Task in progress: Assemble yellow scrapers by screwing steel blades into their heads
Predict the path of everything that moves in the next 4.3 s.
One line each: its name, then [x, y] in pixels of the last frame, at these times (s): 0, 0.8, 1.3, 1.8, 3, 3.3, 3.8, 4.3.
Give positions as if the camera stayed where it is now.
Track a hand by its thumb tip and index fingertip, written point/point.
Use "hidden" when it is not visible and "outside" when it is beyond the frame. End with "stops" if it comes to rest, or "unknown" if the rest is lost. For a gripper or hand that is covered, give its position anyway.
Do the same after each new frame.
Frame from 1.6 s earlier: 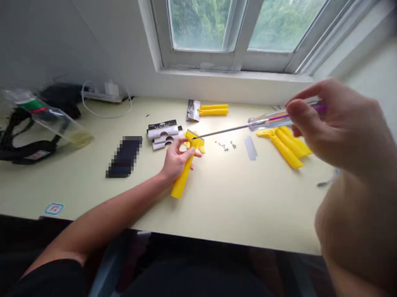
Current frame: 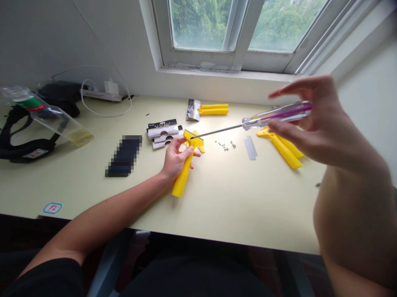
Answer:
screwdriver with clear purple handle: [251, 123] [247, 127] [246, 128] [251, 138] [221, 164] stops
yellow scraper with blade: [185, 167] [185, 167] [185, 166] [178, 157] [210, 147] [228, 120] [237, 114] [218, 132]
black and white cardboard sleeve: [163, 128] [163, 128] [163, 128] [163, 128] [167, 127] [172, 125] [205, 149] [207, 154]
left hand: [198, 147]/[190, 141] [198, 147]/[189, 142] [197, 147]/[189, 140] [183, 136]/[178, 130] [173, 133]/[162, 119] [177, 133]/[167, 112] [199, 163]/[202, 142] [200, 166]/[207, 147]
right hand: [268, 126]/[279, 93] [262, 129]/[270, 104] [263, 134]/[266, 105] [272, 129]/[262, 127] [231, 130]/[233, 134] [252, 110]/[254, 114] [266, 102]/[270, 105] [237, 120]/[240, 124]

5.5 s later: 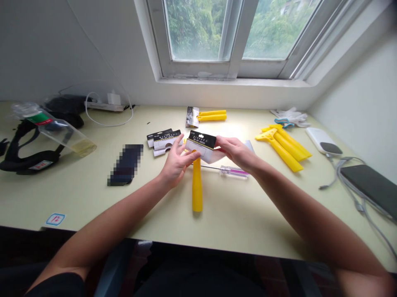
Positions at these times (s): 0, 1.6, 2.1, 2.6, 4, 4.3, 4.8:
yellow scraper with blade: [197, 177] [215, 120] [211, 122] stops
black and white cardboard sleeve: [202, 145] [198, 120] [197, 123] [194, 121] stops
yellow scraper handle: [287, 144] [287, 144] hidden hidden [192, 155] [192, 161] [191, 161]
left hand: [199, 152]/[184, 134] [196, 121]/[194, 124] [198, 126]/[193, 123] [202, 137]/[203, 136] [195, 152]/[198, 151] [195, 155]/[199, 156] [195, 155]/[199, 156]
right hand: [215, 136]/[206, 147] [282, 118]/[278, 119] unknown

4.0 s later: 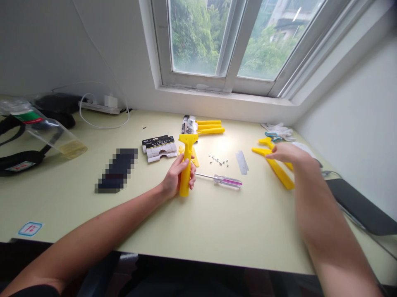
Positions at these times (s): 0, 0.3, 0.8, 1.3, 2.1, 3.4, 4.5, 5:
yellow scraper handle: [187, 163] [187, 169] [186, 169] [186, 170] [187, 171] [193, 182] stops
left hand: [190, 160]/[193, 159] [189, 163]/[194, 164] [190, 163]/[194, 164] [189, 163]/[195, 165] [189, 163]/[197, 165] [200, 172]/[204, 177] [198, 169]/[195, 165] [200, 171]/[197, 167]

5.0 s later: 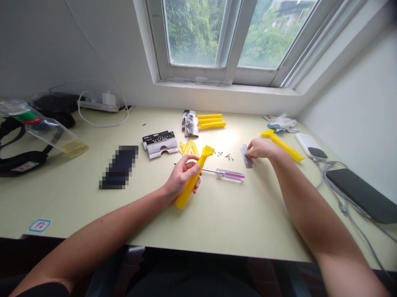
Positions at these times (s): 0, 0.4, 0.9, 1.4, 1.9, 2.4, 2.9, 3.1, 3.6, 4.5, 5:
yellow scraper handle: [194, 177] [194, 176] [193, 179] [197, 188] [197, 189] stops
steel scraper blade: [246, 155] [249, 156] [247, 149] [217, 161] [218, 161] [216, 161] [216, 161] [215, 161] [213, 159] [212, 160] [209, 156]
yellow plastic clamp plate: [196, 151] [196, 151] [196, 151] [196, 151] [196, 151] [196, 151] [196, 151] [196, 151] [196, 151] [196, 151] [203, 145]
left hand: [202, 165]/[199, 162] [202, 165]/[199, 161] [209, 176]/[207, 170] [215, 189]/[211, 180] [216, 189]/[212, 181] [216, 187]/[209, 182] [215, 186]/[208, 182] [215, 186]/[207, 182] [214, 183]/[206, 180] [214, 184]/[206, 181] [212, 181]/[205, 178]
right hand: [246, 156]/[251, 157] [248, 155]/[248, 151] [242, 149]/[251, 152] [215, 159]/[218, 162] [214, 160]/[217, 164] [212, 159]/[218, 163] [211, 159]/[222, 163] [211, 158]/[221, 162] [210, 156]/[219, 160] [212, 155]/[214, 158] [200, 149]/[199, 144]

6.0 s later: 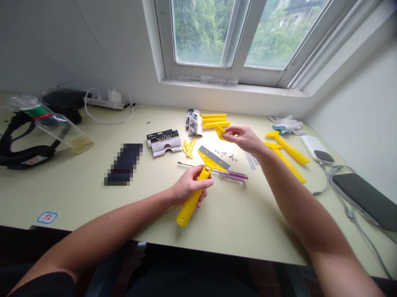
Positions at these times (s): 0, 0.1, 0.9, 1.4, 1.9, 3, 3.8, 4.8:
yellow scraper handle: [197, 190] [197, 190] [199, 189] [198, 189] [198, 189] [191, 194] [191, 197] [192, 198]
steel scraper blade: [214, 158] [214, 157] [219, 163] hidden hidden [210, 163] [214, 168] [215, 169]
yellow plastic clamp plate: [221, 132] [227, 130] [212, 154] [213, 159] [212, 160] [207, 167] [210, 172] [212, 172]
left hand: [216, 181]/[208, 178] [216, 182]/[208, 179] [217, 182]/[209, 179] [217, 183]/[209, 179] [217, 182]/[208, 179] [211, 171]/[207, 174] [211, 172]/[207, 181] [215, 176]/[209, 183]
right hand: [221, 137]/[220, 136] [229, 134]/[228, 133] [216, 155]/[216, 155] [216, 157]/[214, 159] [214, 159]/[216, 152] [210, 161]/[209, 165] [215, 165]/[216, 170] [220, 172]/[217, 172]

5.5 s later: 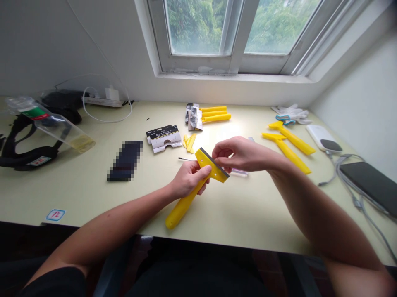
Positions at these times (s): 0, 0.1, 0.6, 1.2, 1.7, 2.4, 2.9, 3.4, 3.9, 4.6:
yellow scraper handle: [192, 191] [190, 189] [188, 188] [188, 188] [188, 189] [188, 189] [189, 193] [189, 193] [202, 166] [199, 161]
steel scraper blade: [215, 163] [211, 159] [208, 157] [209, 159] [209, 159] [209, 161] [215, 167] [216, 167] [219, 160] [214, 153]
yellow plastic clamp plate: [211, 166] [208, 162] [205, 161] [206, 162] [206, 162] [207, 163] [209, 168] [211, 168] [214, 161] [209, 155]
left hand: [211, 166]/[207, 177] [209, 162]/[205, 173] [207, 160]/[204, 169] [209, 162]/[205, 171] [209, 162]/[205, 172] [210, 163]/[205, 173] [213, 166]/[207, 175] [215, 168]/[207, 178] [204, 174]/[211, 164] [196, 165]/[204, 158]
right hand: [221, 160]/[217, 162] [227, 147]/[223, 149] [238, 148]/[233, 150] [231, 144]/[232, 145] [233, 144]/[230, 147] [223, 149]/[224, 152] [206, 158]/[208, 160] [202, 161]/[203, 159] [207, 151]/[214, 152] [214, 145]/[209, 146]

